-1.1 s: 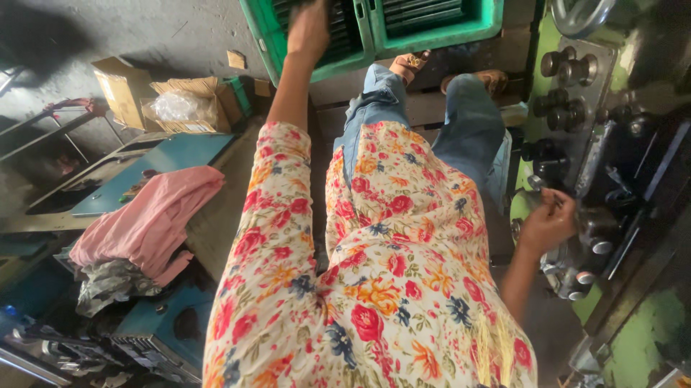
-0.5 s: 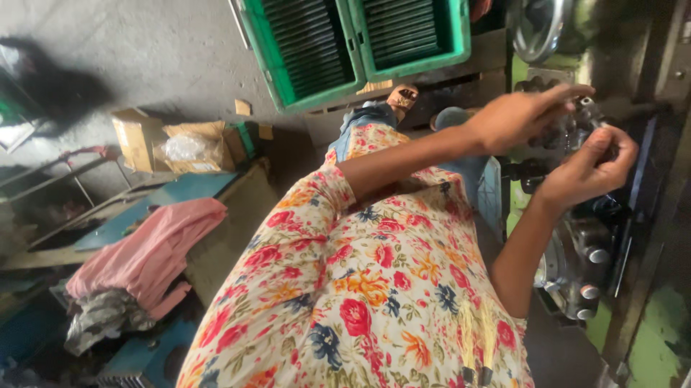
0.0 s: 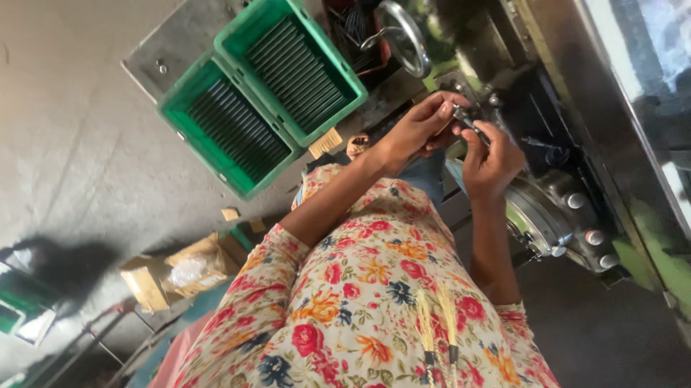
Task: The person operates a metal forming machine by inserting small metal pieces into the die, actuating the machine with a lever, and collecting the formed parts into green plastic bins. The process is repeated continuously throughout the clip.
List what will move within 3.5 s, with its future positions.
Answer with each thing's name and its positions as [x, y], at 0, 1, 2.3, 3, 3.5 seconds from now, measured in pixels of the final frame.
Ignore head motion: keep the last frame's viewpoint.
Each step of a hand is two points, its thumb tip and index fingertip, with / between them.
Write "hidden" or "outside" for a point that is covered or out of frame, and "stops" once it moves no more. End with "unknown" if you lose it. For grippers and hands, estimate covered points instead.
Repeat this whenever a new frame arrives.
dark metal rod: [473, 126] hidden [535, 121] [674, 106] outside
small metal clamp ring: [458, 111] [419, 88] [495, 97] [652, 74] outside
left hand: [445, 106]/[463, 107] [438, 100]/[436, 92] [515, 104]/[502, 118] [677, 74]/[626, 93] outside
right hand: [468, 128]/[479, 125] [470, 141]/[463, 143] [546, 123]/[562, 136] [678, 99]/[673, 137] outside

